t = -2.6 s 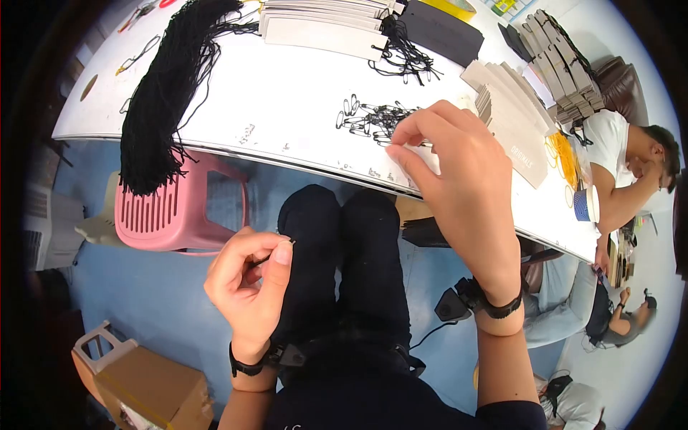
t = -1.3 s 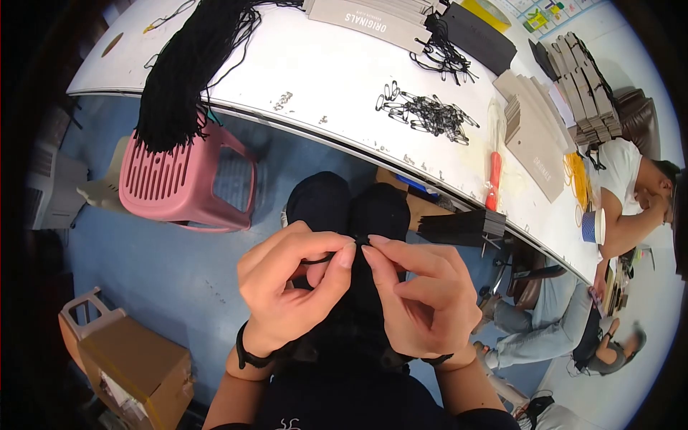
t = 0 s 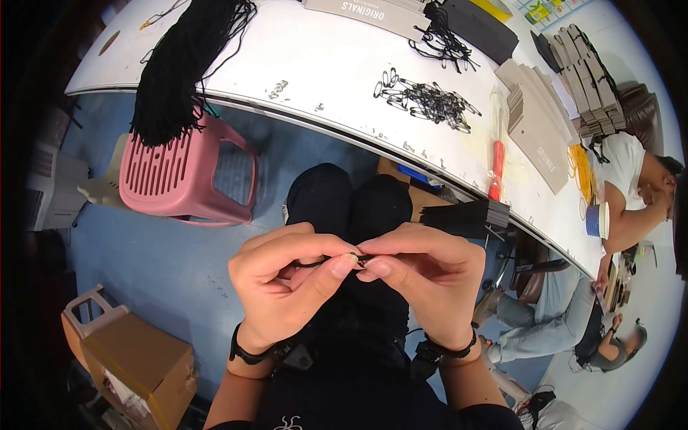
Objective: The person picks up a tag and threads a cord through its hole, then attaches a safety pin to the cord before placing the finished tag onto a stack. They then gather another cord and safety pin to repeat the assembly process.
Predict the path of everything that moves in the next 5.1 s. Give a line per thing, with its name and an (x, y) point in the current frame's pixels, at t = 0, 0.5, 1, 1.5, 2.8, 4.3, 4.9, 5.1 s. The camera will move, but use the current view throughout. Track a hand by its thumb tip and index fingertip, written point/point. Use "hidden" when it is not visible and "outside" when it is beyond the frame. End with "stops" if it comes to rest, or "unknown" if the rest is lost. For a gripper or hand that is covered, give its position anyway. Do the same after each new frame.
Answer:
black cord loop: (320, 262) (324, 256) (347, 242) (351, 248) (357, 245) (352, 264) (355, 268) (365, 259)
black safety pin: (362, 260) (364, 257) (357, 217) hidden (360, 245) (386, 256) (374, 260) (376, 256)
left hand: (350, 260)/(347, 247) (350, 258)/(354, 238) (335, 246)/(327, 256) (348, 236)/(356, 241) (351, 256)/(354, 244) (320, 268)/(321, 280) (320, 237)/(341, 218) (354, 242)/(367, 234)
right hand: (368, 270)/(362, 245) (370, 268)/(372, 253) (357, 225)/(369, 212) (359, 252)/(363, 252) (363, 251)/(374, 241) (391, 250)/(390, 250) (380, 257)/(376, 253) (379, 257)/(379, 250)

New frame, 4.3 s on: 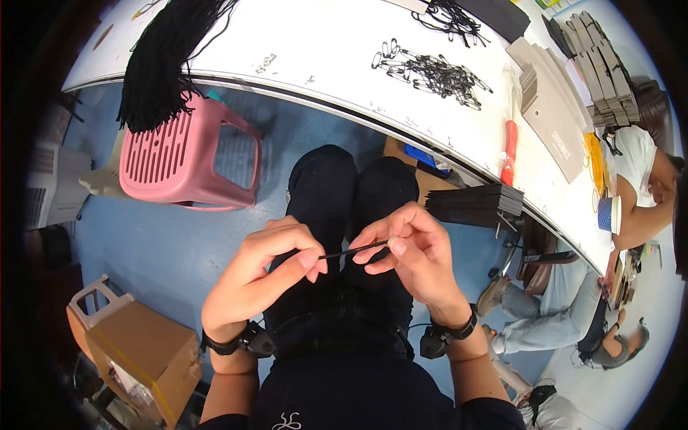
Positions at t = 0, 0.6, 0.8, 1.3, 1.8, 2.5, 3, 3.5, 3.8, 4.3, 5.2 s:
black cord loop: (349, 252) (352, 256) (364, 247) (360, 241) (349, 234) (346, 227) (350, 251) (378, 243) (361, 237) (359, 225) (353, 246)
black safety pin: (387, 243) (373, 248) (375, 244) (375, 237) (380, 237) (387, 238) (398, 232) (385, 242) hidden hidden hidden
left hand: (314, 256)/(316, 269) (312, 223)/(337, 202) (351, 228)/(367, 219) (340, 245)/(337, 249) (336, 210)/(351, 225) (315, 223)/(327, 252) (326, 279)/(328, 267) (363, 222)/(378, 210) (337, 217)/(338, 222) (353, 204)/(364, 222) (358, 251)/(358, 237)
right hand: (392, 237)/(391, 237) (380, 245)/(375, 240) (379, 244)/(379, 236) (375, 239)/(383, 234) (358, 245)/(363, 247) (395, 238)/(400, 234) (408, 222)/(399, 230) (390, 248)/(389, 240) (381, 238)/(384, 232) (362, 231)/(373, 227) (369, 244)/(381, 239)

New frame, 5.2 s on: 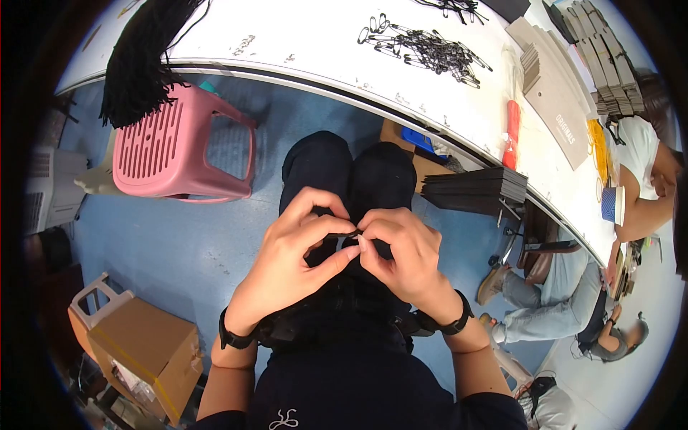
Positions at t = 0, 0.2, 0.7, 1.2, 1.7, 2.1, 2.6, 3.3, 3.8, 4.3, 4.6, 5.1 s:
black cord loop: (344, 235) (336, 239) (335, 247) (334, 238) (330, 239) (324, 238) (322, 237) (333, 227) (342, 229) (343, 225) (336, 229) (328, 230)
black safety pin: hidden hidden (360, 241) (357, 232) (353, 232) (353, 230) (353, 230) (337, 232) (346, 233) (348, 226) (358, 224) (352, 240)
left hand: (349, 241)/(349, 226) (343, 244)/(346, 237) (348, 254)/(352, 248) (348, 246)/(353, 239) (344, 242)/(346, 233) (345, 237)/(346, 226) (345, 238)/(348, 227) (319, 223)/(328, 213) (332, 235)/(337, 222) (337, 237)/(337, 224) (317, 228)/(319, 181) (302, 215)/(305, 174)
right hand: (361, 233)/(373, 229) (356, 234)/(367, 229) (359, 243)/(367, 230) (359, 239)/(362, 225) (356, 236)/(361, 226) (361, 231)/(360, 223) (362, 226)/(357, 219) (347, 239)/(350, 232) (349, 242)/(350, 222) (357, 236)/(361, 226) (363, 232)/(366, 221) (358, 243)/(358, 233)

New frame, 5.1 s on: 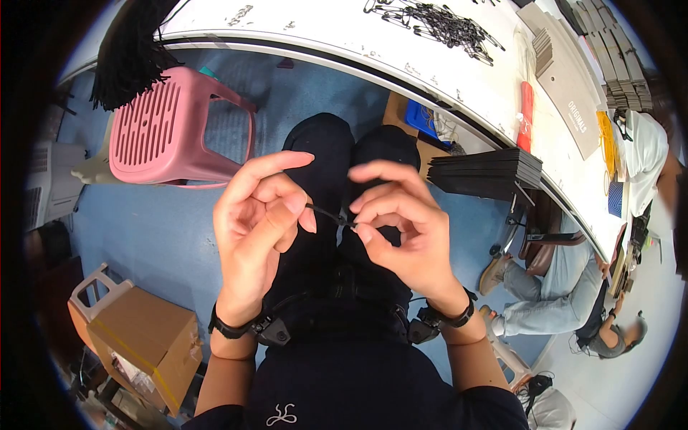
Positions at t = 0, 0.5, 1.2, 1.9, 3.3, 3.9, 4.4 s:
black cord loop: (326, 213) (334, 223) (353, 218) (288, 192) (322, 195) (420, 207) (491, 217)
black safety pin: (351, 225) (354, 254) (394, 243) hidden hidden hidden hidden
beige ORIGINALS tag: (571, 109) (571, 109) (571, 109) (571, 109) (465, 220) (484, 197) (493, 204)
left hand: (297, 197)/(301, 153) (316, 198)/(320, 159) (315, 202)/(329, 179) (288, 197)/(283, 170) (322, 207)/(330, 186) (465, 289)/(481, 288) (485, 215)/(516, 216)
right hand: (358, 228)/(358, 217) (353, 263)/(366, 257) (392, 251)/(400, 246) (462, 259)/(482, 261) (452, 225)/(466, 227) (511, 286)/(467, 248) (488, 226)/(466, 235)

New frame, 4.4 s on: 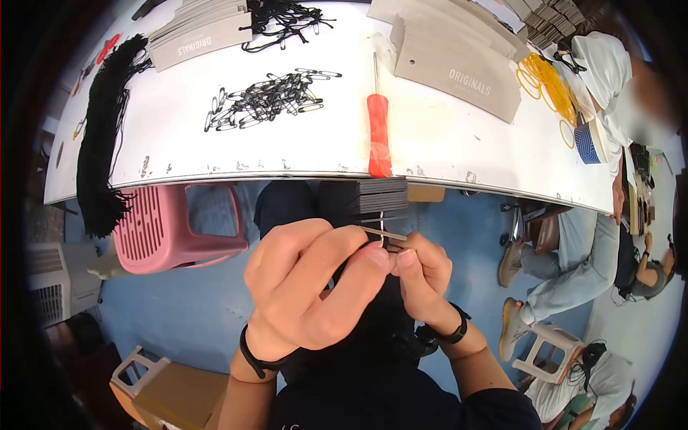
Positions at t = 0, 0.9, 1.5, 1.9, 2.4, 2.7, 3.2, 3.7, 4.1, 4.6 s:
black cord loop: (385, 246) (378, 302) (400, 255) (380, 238) (379, 246) (378, 251) (372, 267) (359, 282) (366, 284) (384, 292)
black safety pin: hidden hidden hidden hidden hidden (330, 222) (343, 259) (308, 336) (318, 346) (316, 340)
beige ORIGINALS tag: (381, 233) (374, 233) (374, 233) (379, 224) (387, 237) (383, 264) (364, 292) (344, 319) (346, 341) (336, 337)
black tag: (381, 220) (381, 220) (381, 220) (377, 220) (381, 229) (378, 256) (359, 285) (339, 313) (345, 334) hidden
left hand: (362, 251)/(374, 249) (370, 293)/(375, 281) (381, 248)/(381, 252) (360, 236)/(347, 238) (370, 239)/(360, 230) (350, 273)/(358, 262) (359, 303)/(369, 287) (341, 328)/(345, 318) (351, 343)/(352, 329) (347, 337)/(348, 323)
right hand: (397, 251)/(387, 264) (376, 309)/(370, 295) (397, 256)/(387, 255) (381, 236)/(372, 238) (377, 239)/(369, 239) (361, 269)/(363, 269) (368, 333)/(383, 321) (381, 263)/(382, 249) (385, 262)/(391, 251) (427, 264)/(426, 248)

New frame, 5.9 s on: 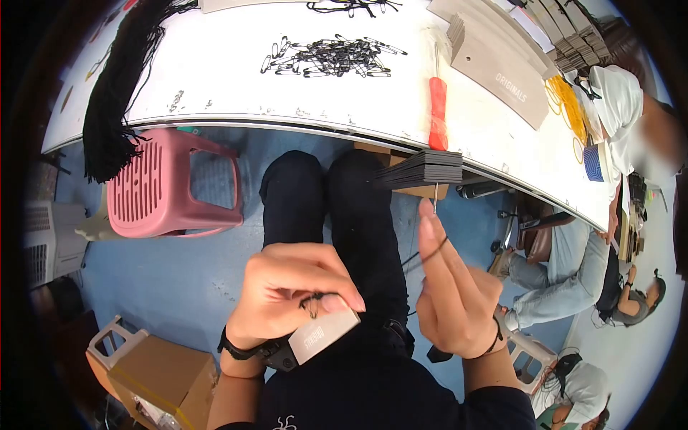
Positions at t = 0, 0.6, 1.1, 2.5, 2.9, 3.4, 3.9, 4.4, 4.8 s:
black cord loop: (409, 261) (379, 277) (417, 267) (599, 146) (604, 172) stops
black safety pin: (312, 306) (358, 292) (475, 223) hidden hidden hidden hidden hidden hidden
beige ORIGINALS tag: (324, 332) (337, 320) (348, 290) (576, 128) (582, 126) (595, 122) stops
black tag: hidden hidden (344, 282) (577, 129) hidden hidden hidden hidden hidden
beige ORIGINALS tag: (502, 83) (502, 83) (502, 83) (502, 83) (502, 83) (502, 82) (505, 84) (594, 192) (416, 232)
left hand: (352, 312)/(359, 299) (366, 284)/(363, 274) (367, 309)/(360, 257) (247, 220)/(246, 188) (209, 216)/(221, 204) (227, 213)/(239, 207) (256, 219)/(263, 209) (260, 219)/(266, 211) (271, 220)/(277, 215)
right hand: (437, 270)/(418, 228) (371, 295)/(371, 272) (468, 225)/(463, 224) (592, 166)/(600, 177) (518, 112)/(538, 92) (527, 121)/(543, 102) (537, 125)/(547, 112) (574, 208)/(574, 207) (425, 246)/(433, 239)

